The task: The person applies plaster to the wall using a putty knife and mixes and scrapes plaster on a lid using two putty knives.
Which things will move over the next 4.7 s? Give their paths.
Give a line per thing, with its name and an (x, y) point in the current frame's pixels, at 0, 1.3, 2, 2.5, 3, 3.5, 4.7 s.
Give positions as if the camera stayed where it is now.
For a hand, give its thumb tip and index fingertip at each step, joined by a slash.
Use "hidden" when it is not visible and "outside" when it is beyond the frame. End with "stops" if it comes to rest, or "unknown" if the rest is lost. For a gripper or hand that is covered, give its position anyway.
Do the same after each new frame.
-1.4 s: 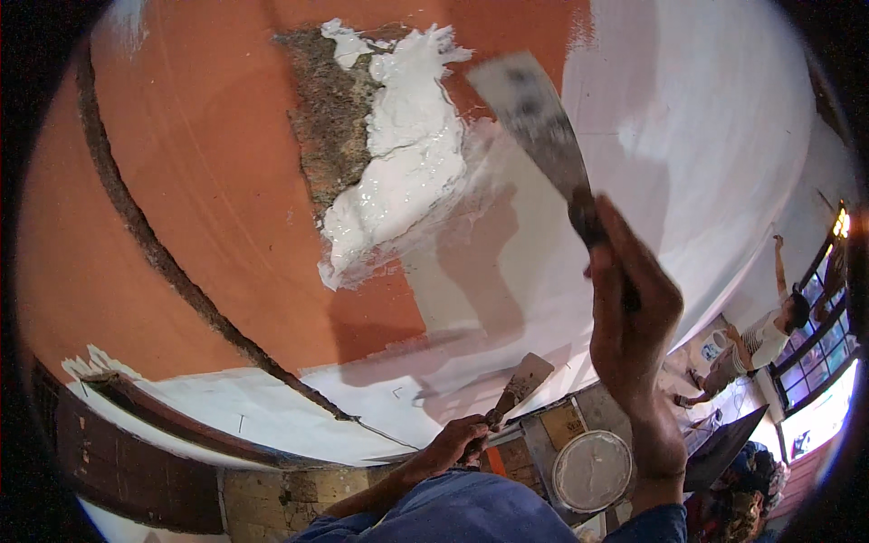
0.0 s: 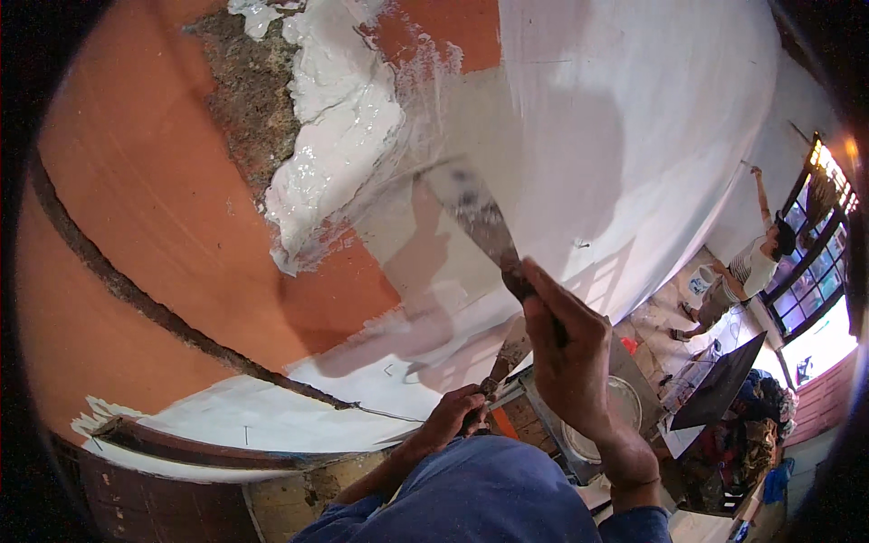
wide putty knife with black handle: (505, 261) (565, 359) (595, 349) (601, 377) (616, 421) (631, 470) (606, 465)
narrow putty knife with black handle: (498, 372) (470, 387) (473, 384) (500, 377) (527, 368) (552, 369) (589, 358)
left hand: (481, 392)/(492, 396) (454, 406)/(464, 412) (460, 399)/(469, 405) (483, 392)/(489, 397) (508, 381)/(513, 388) (535, 383)/(537, 389) (577, 367)/(582, 369)
right hand: (535, 294)/(536, 249) (574, 387)/(569, 372) (599, 368)/(586, 367) (600, 404)/(588, 410) (620, 450)/(612, 447) (620, 497)/(632, 488) (603, 492)/(613, 481)

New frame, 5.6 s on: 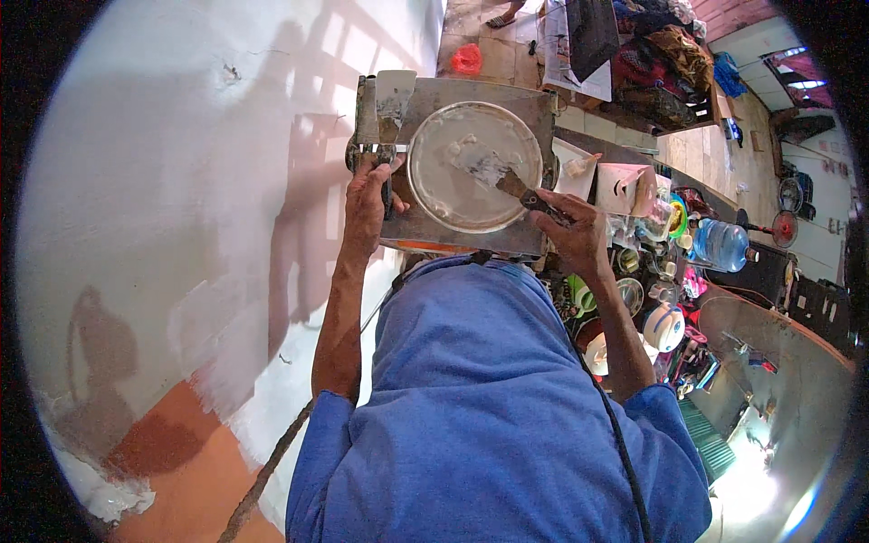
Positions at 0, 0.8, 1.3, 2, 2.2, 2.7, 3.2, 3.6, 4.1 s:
wide putty knife with black handle: (516, 187) (491, 168) (490, 167) (523, 151) (499, 151) (493, 160) (525, 161) (459, 184) (433, 119)
narrow putty knife with black handle: (387, 137) (390, 136) (399, 137) (406, 161) (406, 161) (420, 166) (397, 162) (374, 166) (381, 177)
left hand: (386, 162)/(396, 151) (386, 164)/(399, 152) (394, 165)/(406, 160) (396, 194)/(413, 195) (401, 197)/(418, 198) (413, 203)/(432, 205) (398, 202)/(412, 209) (390, 207)/(398, 209) (385, 230)/(369, 211)
right hand: (536, 215)/(540, 190) (516, 190)/(515, 165) (516, 191)/(517, 166) (546, 188)/(553, 165) (531, 187)/(532, 165) (527, 212)/(518, 192) (541, 210)/(546, 180) (492, 229)/(489, 199) (471, 169)/(465, 135)

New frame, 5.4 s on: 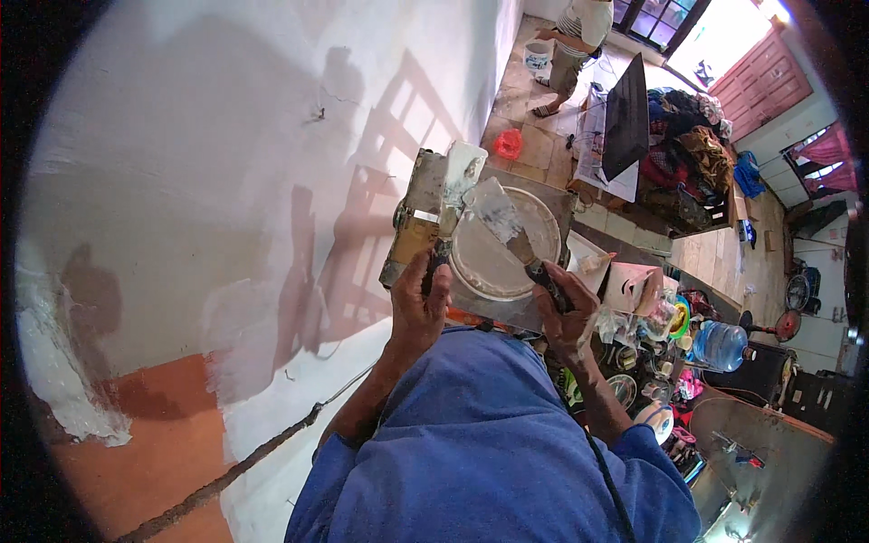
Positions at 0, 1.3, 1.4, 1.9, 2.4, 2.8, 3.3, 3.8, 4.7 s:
wide putty knife with black handle: (520, 246) (527, 210) (510, 205) (129, 232) hidden hidden hidden hidden (446, 163)
narrow putty knife with black handle: (447, 224) (380, 263) (359, 276) (302, 333) (308, 337) (308, 331) (316, 326) (312, 328) (343, 300)
left hand: (442, 261)/(445, 258) (400, 283)/(392, 259) (387, 291)/(381, 271) (323, 342)/(337, 335) (330, 346)/(343, 339) (331, 339)/(343, 332) (335, 335)/(349, 326) (333, 337)/(348, 329) (355, 325)/(370, 315)
right hand: (542, 286)/(548, 260) (549, 244)/(553, 217) (528, 234)/(536, 202) (180, 201)/(137, 187) unknown

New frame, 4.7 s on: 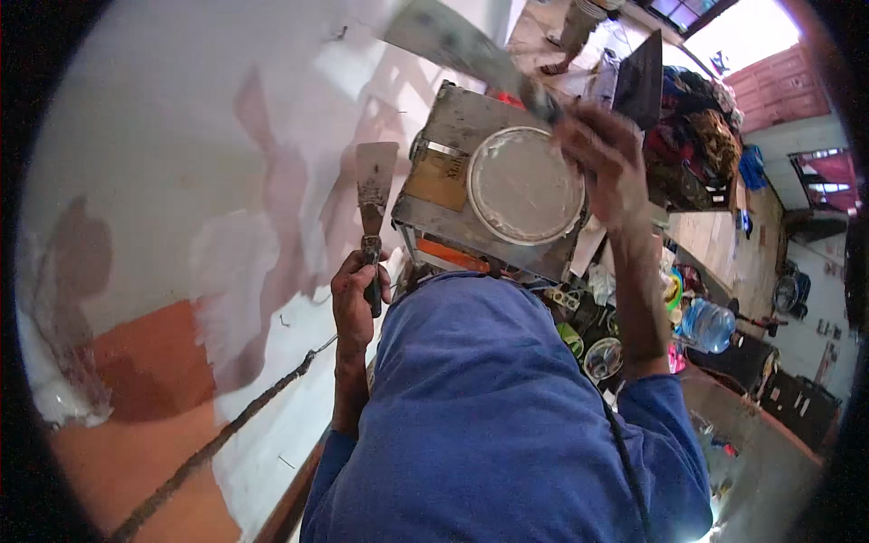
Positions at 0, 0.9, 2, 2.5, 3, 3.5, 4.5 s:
wide putty knife with black handle: (516, 81) (579, 214) stops
narrow putty knife with black handle: (371, 227) (535, 197) (546, 193) stops
round white plaster bucket: (527, 186) (527, 186) (527, 186) (527, 186) (527, 186) (525, 173) (550, 166)
left hand: (372, 260)/(388, 250) (491, 230)/(492, 235) (469, 178)/(471, 172) (471, 172)/(473, 172) (468, 173)/(470, 176) (447, 169)/(453, 170) (467, 152)/(484, 146)
right hand: (577, 126)/(568, 112) (557, 261)/(573, 243) (587, 231)/(583, 227) (586, 225)/(574, 225) (587, 221)/(575, 222) (583, 214)/(573, 213) (605, 213)/(598, 212)

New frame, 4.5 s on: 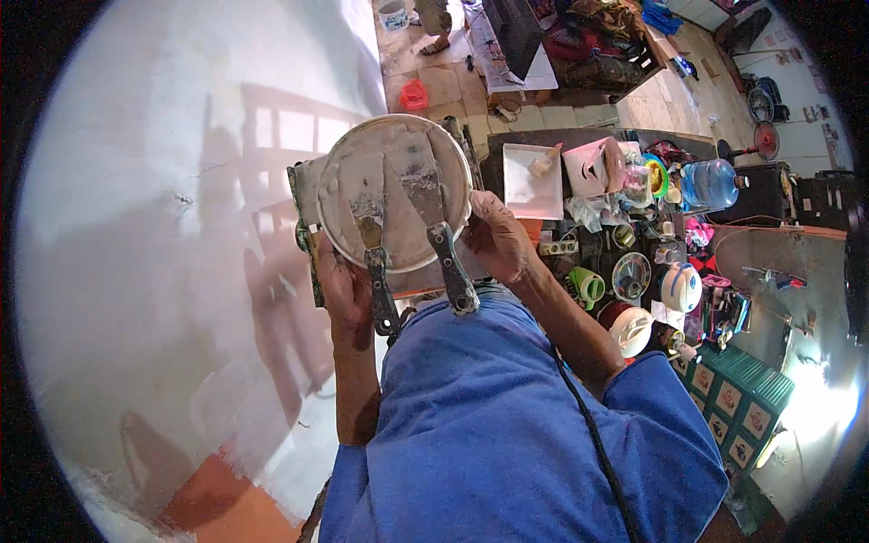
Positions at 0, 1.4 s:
round white plaster bucket: (395, 191) (376, 182)
left hand: (323, 232)/(338, 213) (309, 221)/(331, 199)
right hand: (477, 192)/(470, 196) (504, 221)/(498, 220)

